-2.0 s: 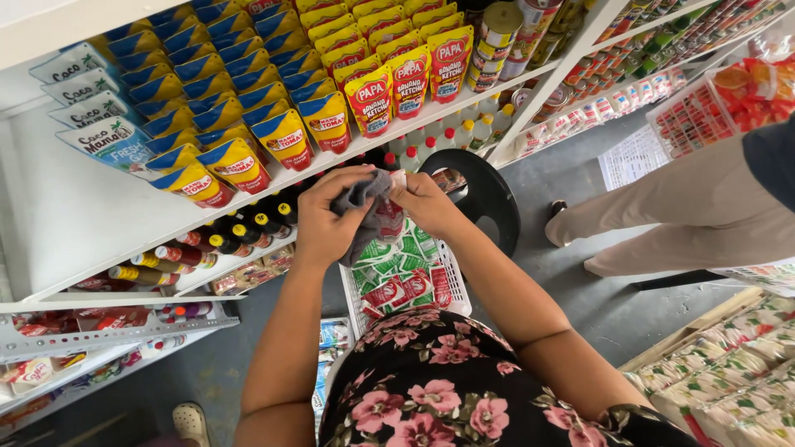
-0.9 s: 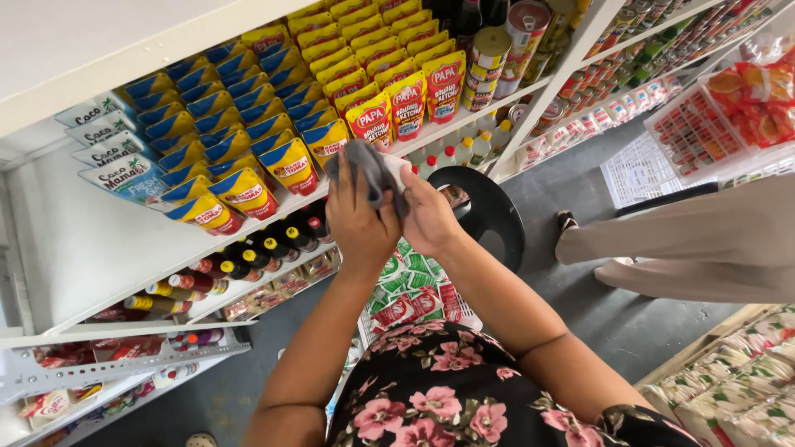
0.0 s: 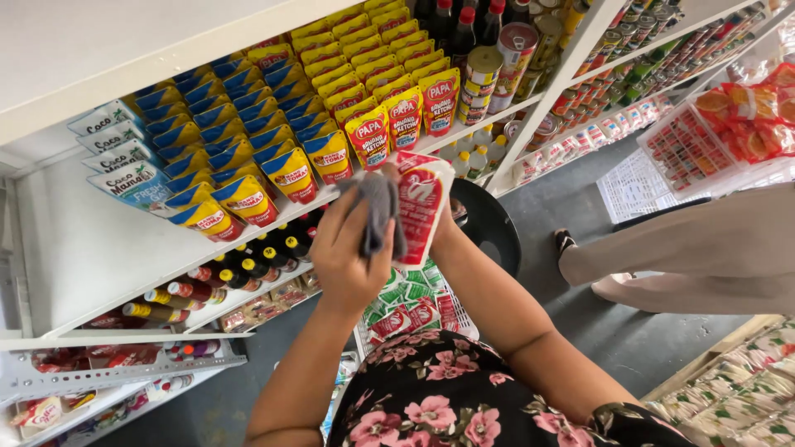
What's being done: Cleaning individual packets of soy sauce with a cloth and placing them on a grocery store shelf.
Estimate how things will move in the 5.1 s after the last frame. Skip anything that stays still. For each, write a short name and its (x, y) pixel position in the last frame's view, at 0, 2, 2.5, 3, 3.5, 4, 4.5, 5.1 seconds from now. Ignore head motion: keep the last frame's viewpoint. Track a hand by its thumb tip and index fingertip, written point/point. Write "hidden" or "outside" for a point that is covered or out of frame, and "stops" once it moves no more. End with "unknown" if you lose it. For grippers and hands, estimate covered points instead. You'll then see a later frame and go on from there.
gray cleaning cloth: (378, 211) outside outside outside (348, 108) (385, 253) (361, 292) (391, 268)
red soy sauce pouch: (420, 209) outside outside outside hidden hidden hidden hidden
red soy sauce pouch: (391, 325) (391, 325) (391, 325) (391, 325) (391, 325) (391, 325) (391, 325) (414, 178)
left hand: (392, 222)/(375, 197) outside outside outside (340, 129)/(329, 96) (388, 250)/(384, 238) (390, 293)/(396, 288) (388, 272)/(395, 273)
right hand: (415, 159)/(394, 173) outside outside outside (404, 127)/(403, 110) (414, 244)/(414, 241) (422, 261)/(422, 260) (419, 241)/(412, 242)

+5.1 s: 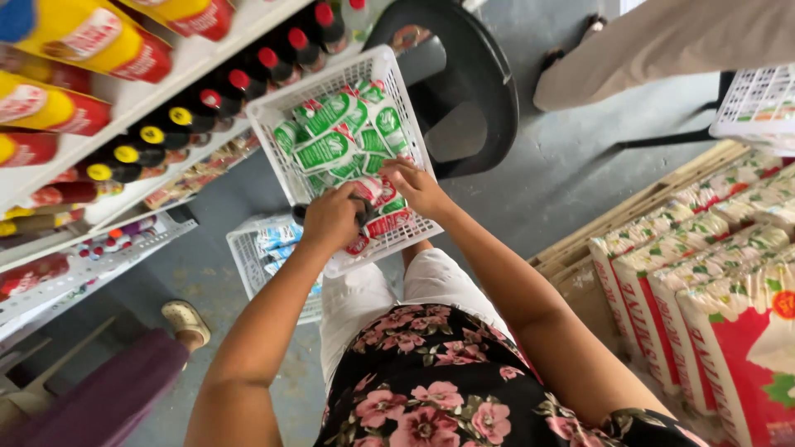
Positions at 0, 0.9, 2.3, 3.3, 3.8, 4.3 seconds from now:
gray cleaning cloth: (356, 211) (325, 155) (293, 269) hidden hidden hidden
red soy sauce pouch: (371, 191) (340, 67) (342, 40) hidden hidden hidden
left hand: (353, 216)/(362, 216) (366, 198)/(326, 148) (271, 307)/(302, 255) unknown
right hand: (392, 175)/(381, 171) (447, 128)/(332, 99) (438, 141)/(374, 6) unknown

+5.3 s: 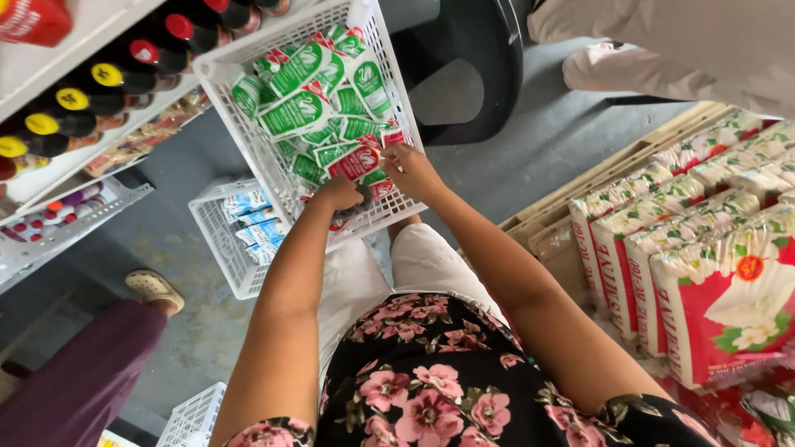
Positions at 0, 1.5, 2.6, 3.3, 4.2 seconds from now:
gray cleaning cloth: (356, 201) (329, 133) (369, 243) hidden hidden
red soy sauce pouch: (354, 163) outside (437, 3) hidden hidden
left hand: (360, 197)/(356, 193) (384, 184)/(365, 124) (383, 276)/(379, 224) unknown
right hand: (382, 164)/(382, 154) (460, 81)/(329, 71) (565, 73)/(468, 99) unknown

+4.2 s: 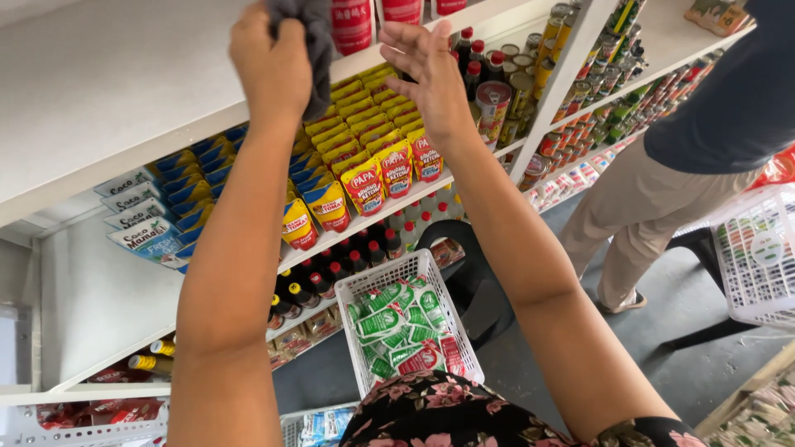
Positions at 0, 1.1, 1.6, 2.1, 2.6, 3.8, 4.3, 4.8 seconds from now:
gray cleaning cloth: (309, 43) (402, 331) (407, 354) (415, 308) (384, 200) (408, 222) (360, 142) outside
red soy sauce pouch: (417, 363) (417, 363) (423, 361) (418, 302) (418, 241) (434, 200) (400, 110) (327, 13)
left hand: (292, 24)/(296, 22) (403, 330)/(400, 325) (414, 349)/(412, 347) (411, 302)/(415, 296) (401, 226)/(396, 201) (422, 251)/(407, 225) (364, 162)/(354, 120) unknown
right hand: (448, 28)/(387, 29) (430, 289)/(426, 297) (435, 296)/(430, 303) (430, 273)/(422, 274) (416, 221)/(400, 218) (458, 164)/(413, 170) (420, 96)/(401, 117) outside

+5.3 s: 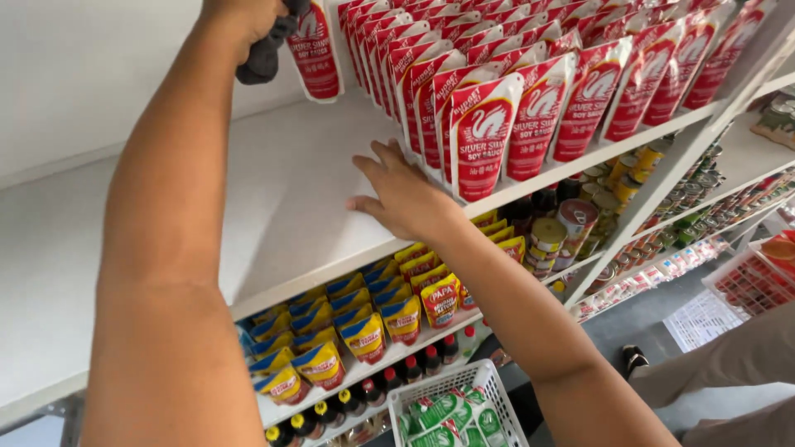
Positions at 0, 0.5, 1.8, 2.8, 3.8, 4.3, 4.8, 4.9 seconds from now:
gray cleaning cloth: (265, 50) (299, 41) (387, 193) (490, 420) (484, 388) (440, 387) (457, 318) (454, 322)
red soy sauce pouch: outside outside outside (516, 411) (478, 354) (478, 330) (484, 320) (484, 321)
left hand: (283, 9)/outside (301, 31)/(300, 17) (392, 221)/(383, 186) (495, 429)/(489, 418) (487, 391)/(479, 381) (448, 389)/(438, 374) (481, 338)/(463, 306) (479, 343)/(458, 312)
right hand: (348, 205)/(354, 158) (344, 209)/(354, 173) (396, 243)/(397, 226) (516, 393)/(510, 385) (505, 362)/(479, 363) (498, 318)/(480, 305) (487, 326)/(462, 311) (489, 325)/(462, 310)

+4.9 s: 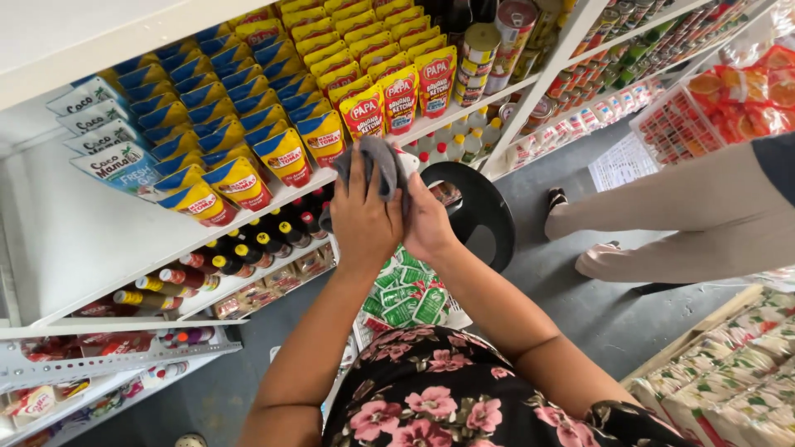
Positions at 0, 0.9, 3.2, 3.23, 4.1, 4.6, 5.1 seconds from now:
gray cleaning cloth: (373, 166) (386, 169) outside outside outside outside outside
red soy sauce pouch: (406, 165) (421, 203) outside outside outside hidden hidden
left hand: (399, 190)/(378, 155) (397, 189)/(382, 155) outside outside outside unknown
right hand: (414, 173)/(387, 157) (427, 151)/(378, 136) outside outside outside outside (262, 32)/outside

